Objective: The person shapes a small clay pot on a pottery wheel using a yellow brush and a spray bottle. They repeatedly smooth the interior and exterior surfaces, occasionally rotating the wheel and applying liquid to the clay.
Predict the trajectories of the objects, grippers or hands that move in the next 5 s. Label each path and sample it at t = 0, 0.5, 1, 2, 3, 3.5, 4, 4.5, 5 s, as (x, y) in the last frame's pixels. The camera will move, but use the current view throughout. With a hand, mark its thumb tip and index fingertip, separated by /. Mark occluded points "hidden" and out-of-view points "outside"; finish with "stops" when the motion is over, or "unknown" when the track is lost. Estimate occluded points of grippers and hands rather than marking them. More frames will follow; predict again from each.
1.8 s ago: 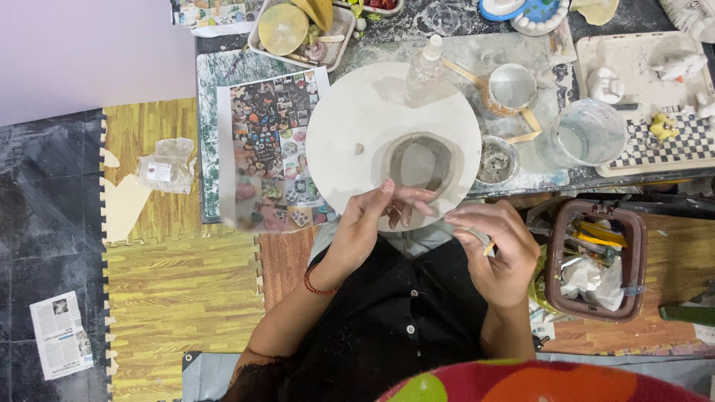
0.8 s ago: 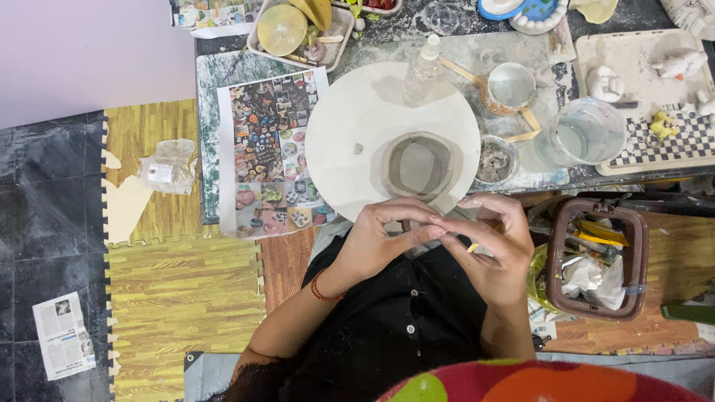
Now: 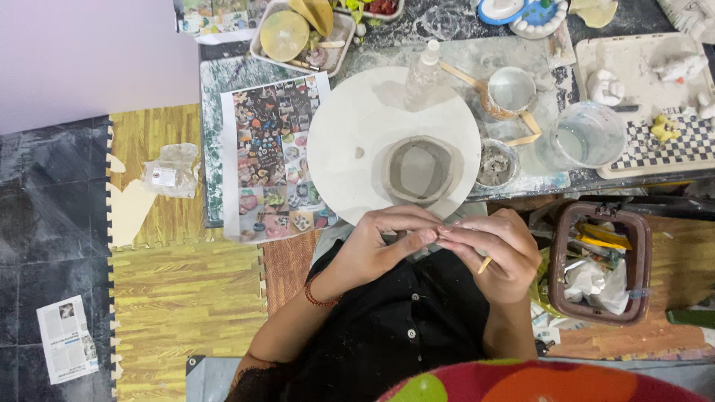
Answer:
yellow sculpting brush: (485, 264) (473, 269) (474, 261) (490, 248) (511, 221) (508, 218) (500, 214) (495, 214) (514, 216)
small gray clay strip: (438, 232) (433, 232) (435, 225) (443, 217) (414, 162) (401, 139) (402, 135) (403, 141) (404, 142)
left hand: (431, 236)/(442, 231) (438, 244)/(442, 233) (432, 233)/(439, 222) (434, 227)/(439, 211) (410, 145)/(407, 144) (411, 144)/(404, 140) (413, 138)/(409, 136) (415, 146)/(411, 138) (419, 148)/(414, 133)
right hand: (437, 242)/(452, 229) (435, 240)/(448, 226) (437, 237)/(446, 217) (451, 223)/(457, 214) (475, 206)/(489, 186) (473, 206)/(490, 185) (469, 204)/(482, 184) (464, 204)/(477, 183) (535, 207)/(496, 194)

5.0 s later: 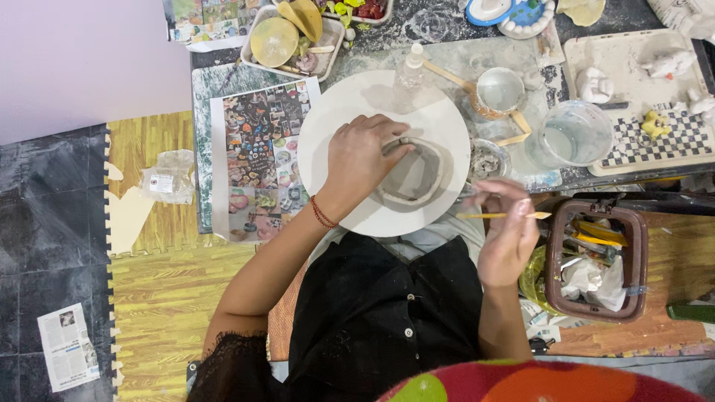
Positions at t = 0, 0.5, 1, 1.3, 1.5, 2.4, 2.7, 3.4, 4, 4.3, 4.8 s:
yellow sculpting brush: (503, 216) (461, 169) (447, 149) (446, 149) (438, 149) (439, 145) (450, 152) (430, 137) (446, 141) (449, 137) (447, 133)
left hand: (408, 150)/(403, 134) (407, 147)/(413, 131) (383, 127)/(405, 135) (386, 128)/(406, 134) (386, 128)/(406, 134) (385, 129)/(408, 134) (386, 130)/(407, 135) (384, 128)/(408, 137) (383, 131)/(405, 126) (378, 131)/(398, 118) (380, 128)/(402, 119)
right hand: (522, 206)/(485, 194) (460, 167)/(460, 165) (435, 150)/(444, 146) (432, 148)/(446, 146) (427, 148)/(440, 146) (424, 146)/(438, 146) (437, 150)/(448, 150) (414, 141)/(428, 140) (432, 141)/(446, 145) (439, 132)/(449, 131) (444, 124)/(453, 130)

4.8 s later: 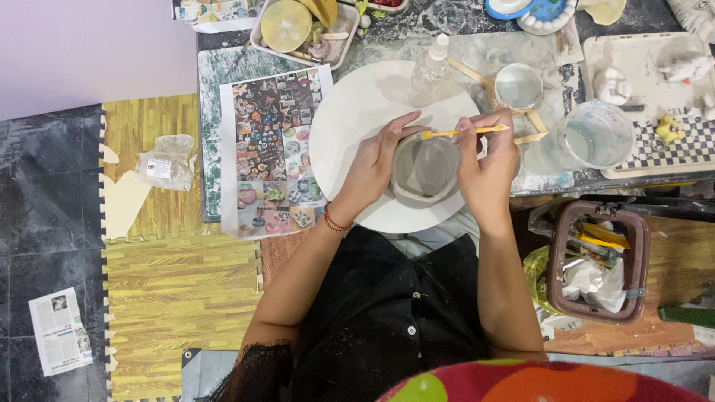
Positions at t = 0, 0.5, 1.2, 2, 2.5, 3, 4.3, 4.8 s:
yellow sculpting brush: (466, 131) (476, 130) (474, 136) (464, 139) (460, 120) (459, 108) (476, 113) (481, 125)
left hand: (397, 124)/(418, 114) (397, 124)/(419, 119) (397, 127)/(421, 126) (398, 128)/(424, 132) (399, 130)/(421, 125) (398, 127)/(420, 127) (409, 134)/(418, 132) (420, 143)/(419, 134)
right hand: (463, 121)/(472, 128) (478, 119)/(487, 126) (470, 129)/(479, 134) (459, 133)/(470, 138) (460, 113)/(464, 111) (459, 99)/(463, 99) (478, 101)/(484, 109) (488, 116)/(489, 123)

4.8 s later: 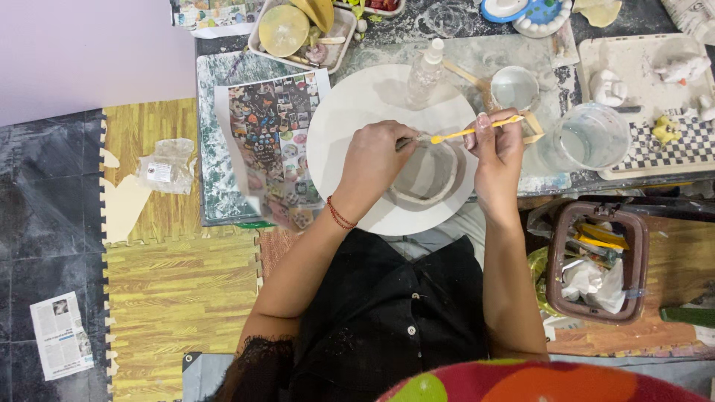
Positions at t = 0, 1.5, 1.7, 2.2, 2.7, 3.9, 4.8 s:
yellow sculpting brush: (476, 128) (456, 144) (454, 136) (501, 165) (511, 169) (425, 157) (438, 159)
small gray clay pot: (423, 172) (423, 172) (423, 172) (424, 173) (432, 162) (435, 150) (431, 132)
left hand: (416, 146)/(415, 137) (386, 136)/(411, 137) (385, 139)/(411, 138) (391, 161)/(399, 119) (402, 173)/(391, 124) (377, 173)/(359, 132) (397, 216)/(384, 171)
right hand: (483, 119)/(484, 126) (449, 139)/(454, 141) (451, 134)/(455, 134) (501, 157)/(514, 161) (515, 162)/(526, 171) (424, 159)/(431, 159) (435, 163)/(444, 159)

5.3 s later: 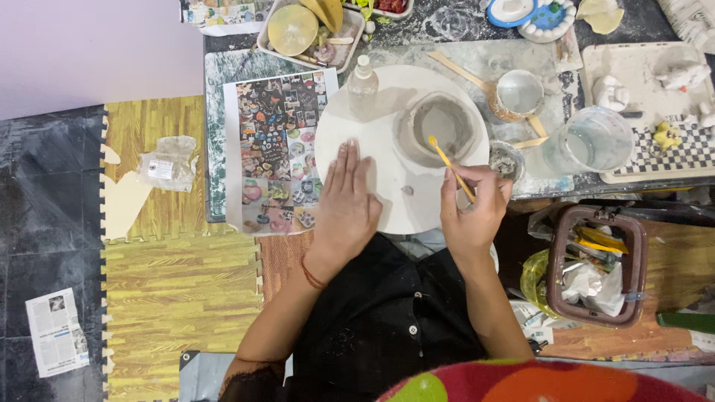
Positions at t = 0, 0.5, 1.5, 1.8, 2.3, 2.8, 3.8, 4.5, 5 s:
yellow sculpting brush: (451, 169) (439, 166) (430, 148) (421, 147) (436, 147) (410, 149) (428, 158) (426, 161) (432, 159)
clear spray bottle: (363, 88) (363, 88) (364, 180) (365, 180) (363, 179) (363, 181) (350, 172) (386, 189) (374, 194)
small gray clay pot: (438, 128) (396, 109) (382, 111) stops
left hand: (371, 193)/(364, 156) (406, 225)/(402, 194) (381, 185)/(362, 161) (381, 184)/(362, 158) (380, 184)/(362, 159) (380, 185)/(362, 161) (371, 176)/(341, 137) (398, 201)/(390, 161) (388, 199)/(381, 160)
right hand: (446, 173)/(455, 172) (433, 170)/(441, 167) (427, 150)/(435, 147) (420, 152)/(428, 147) (437, 152)/(442, 148) (411, 157)/(418, 152) (430, 160)/(437, 160) (426, 164)/(433, 163) (432, 162)/(439, 161)

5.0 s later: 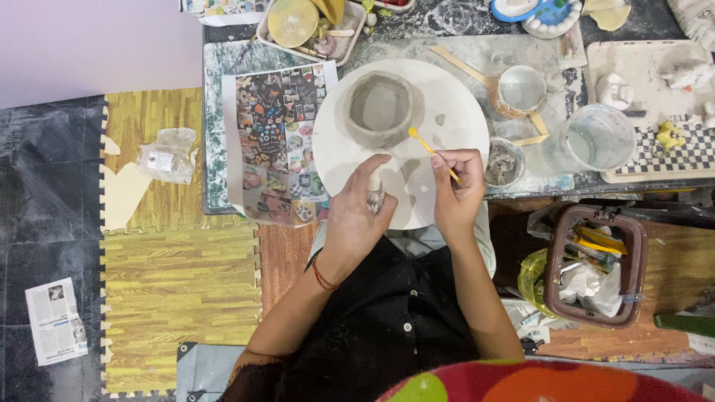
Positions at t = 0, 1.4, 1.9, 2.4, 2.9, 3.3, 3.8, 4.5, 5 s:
yellow sculpting brush: (435, 155) (432, 155) (434, 157) (434, 154) (430, 156) (408, 157) (409, 146) (418, 149) (417, 143)
clear spray bottle: (375, 191) (377, 189) (371, 185) (359, 188) (357, 189) (354, 190) (357, 188) (359, 187) (374, 192)
left hand: (390, 195)/(383, 156) (393, 192)/(385, 157) (387, 188)/(377, 151) (373, 192)/(367, 154) (371, 190)/(361, 153) (369, 192)/(359, 155) (370, 189)/(364, 148) (371, 189)/(364, 146) (389, 195)/(380, 155)
right hand: (435, 158)/(442, 157) (433, 159)/(440, 158) (433, 160)/(440, 159) (435, 157)/(441, 158) (427, 158)/(435, 156) (406, 160)/(412, 158) (411, 151)/(414, 145) (420, 148)/(425, 148) (422, 147)/(425, 147)

